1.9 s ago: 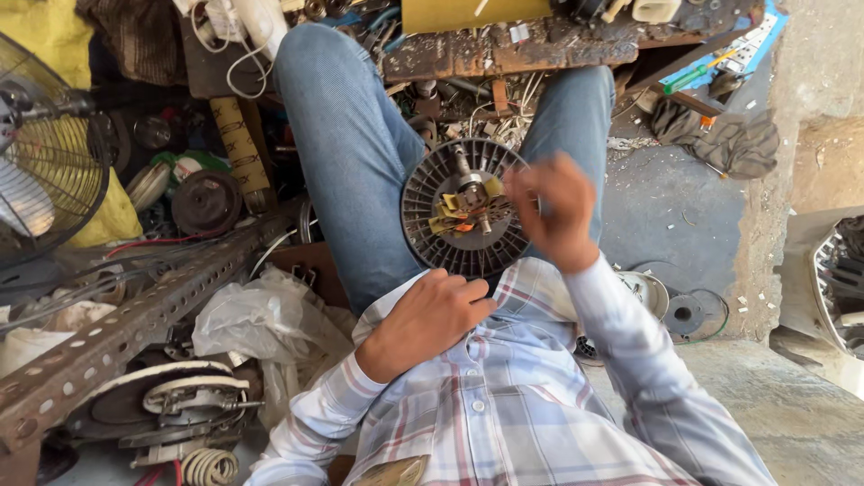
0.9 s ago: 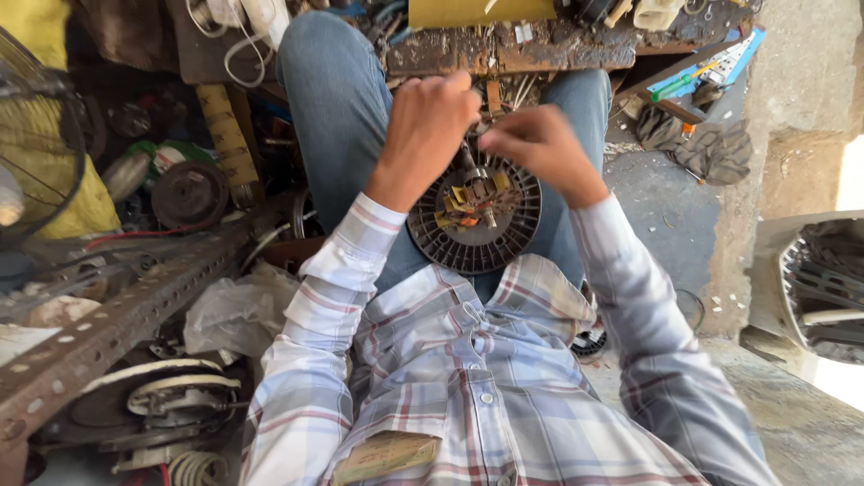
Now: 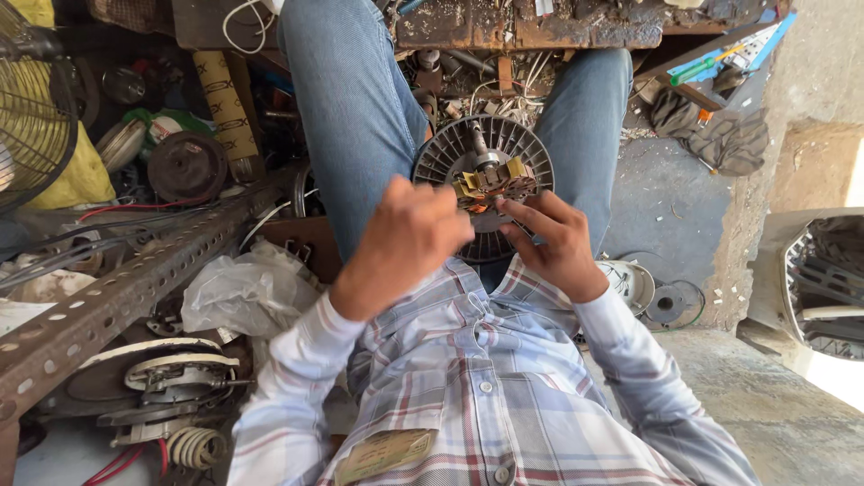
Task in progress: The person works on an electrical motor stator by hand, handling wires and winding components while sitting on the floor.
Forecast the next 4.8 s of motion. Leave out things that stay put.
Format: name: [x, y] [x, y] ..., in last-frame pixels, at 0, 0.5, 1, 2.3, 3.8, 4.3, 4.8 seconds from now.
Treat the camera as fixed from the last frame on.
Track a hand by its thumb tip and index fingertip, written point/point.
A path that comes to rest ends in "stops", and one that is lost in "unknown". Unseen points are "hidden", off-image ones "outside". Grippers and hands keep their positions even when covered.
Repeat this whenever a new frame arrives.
thin copper winding wire: [478, 216] [487, 140] [501, 184] [468, 164] [476, 205] [487, 133] [503, 172]
left hand: [469, 236]/[454, 241] [490, 96]/[477, 100] [499, 225]/[495, 233] [465, 143]/[442, 143] [467, 198]/[450, 204] [493, 97]/[476, 95] [523, 212]/[515, 211]
right hand: [502, 228]/[498, 201] [523, 140]/[526, 129] [511, 161]/[501, 158] [490, 234]/[494, 201] [498, 231]/[496, 203] [531, 138]/[536, 137] [506, 155]/[499, 150]

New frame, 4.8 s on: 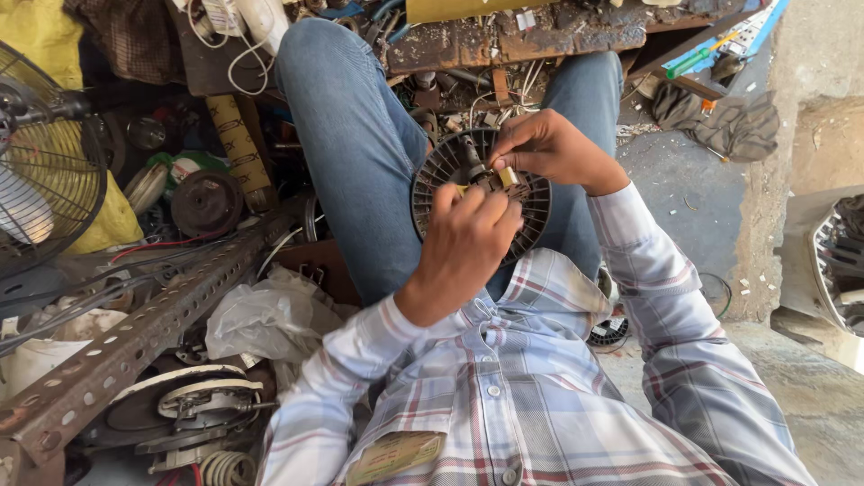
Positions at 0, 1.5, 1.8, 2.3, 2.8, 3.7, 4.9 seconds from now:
thin copper winding wire: [497, 182] [495, 143] [492, 204] [470, 207] [486, 140] [470, 212] [482, 216]
left hand: [518, 219]/[510, 218] [486, 145]/[477, 160] [504, 254]/[500, 264] [454, 198]/[439, 210] [488, 100]/[479, 104] [457, 215]/[445, 221] [487, 259]/[484, 250]
right hand: [499, 166]/[492, 161] [490, 149]/[479, 145] [504, 162]/[485, 162] [494, 237]/[491, 212] [487, 150]/[486, 141] [494, 231]/[490, 206] [506, 175]/[504, 173]

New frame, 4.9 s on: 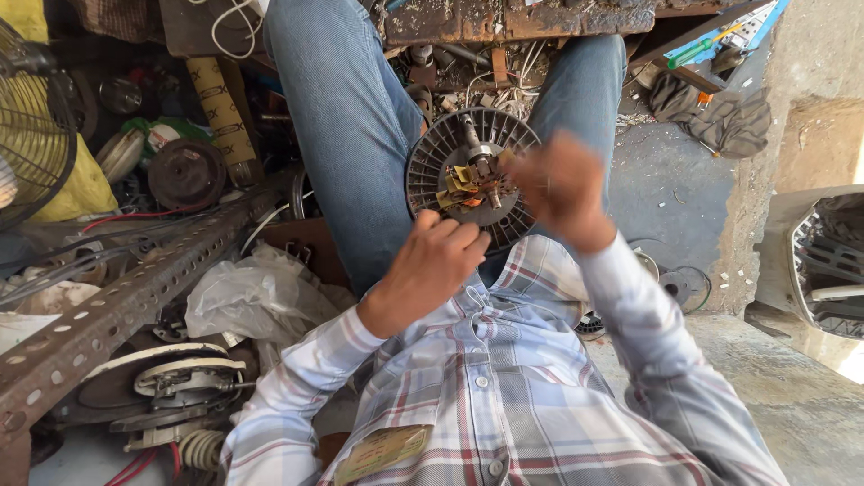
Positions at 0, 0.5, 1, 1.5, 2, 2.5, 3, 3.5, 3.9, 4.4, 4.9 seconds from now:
thin copper winding wire: [481, 209] [463, 144] [496, 135] [473, 217] [475, 144] [503, 161] [475, 212] [481, 135] [502, 135] [480, 220] [479, 136]
left hand: [483, 253]/[481, 244] [462, 95]/[439, 103] [489, 155]/[488, 170] [465, 253]/[457, 248] [475, 104]/[452, 107] [518, 183]/[502, 192] [471, 240]/[459, 240] [486, 97]/[471, 99] [516, 164]/[506, 165] [477, 253]/[463, 251] [473, 90]/[459, 96]
right hand: [509, 168]/[507, 166] [502, 212]/[503, 195] [492, 145]/[483, 137] [494, 215]/[487, 196] [511, 186]/[518, 187] [507, 153]/[498, 147] [500, 216]/[492, 196] [516, 133]/[526, 132] [500, 140]/[491, 132] [498, 215]/[490, 194] [532, 144]/[544, 148]

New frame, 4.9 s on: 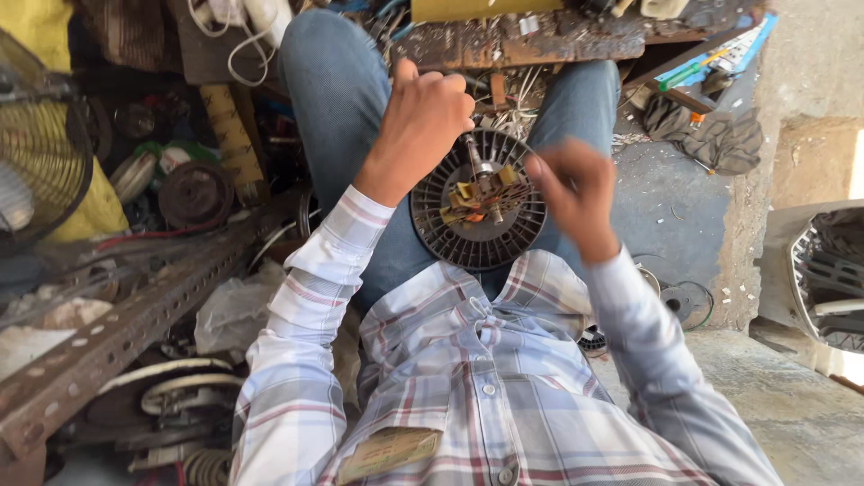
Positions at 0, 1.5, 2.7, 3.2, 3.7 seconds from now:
thin copper winding wire: [475, 155] [465, 164] [471, 198] [480, 146] [488, 200]
left hand: [469, 113]/[455, 119] [461, 132]/[440, 133] [459, 182]/[441, 187] [482, 86]/[470, 97] [492, 244]/[487, 247]
right hand: [526, 162]/[538, 166] [509, 174]/[525, 164] [493, 236]/[490, 212] [479, 144]/[473, 133] [508, 157]/[493, 152]

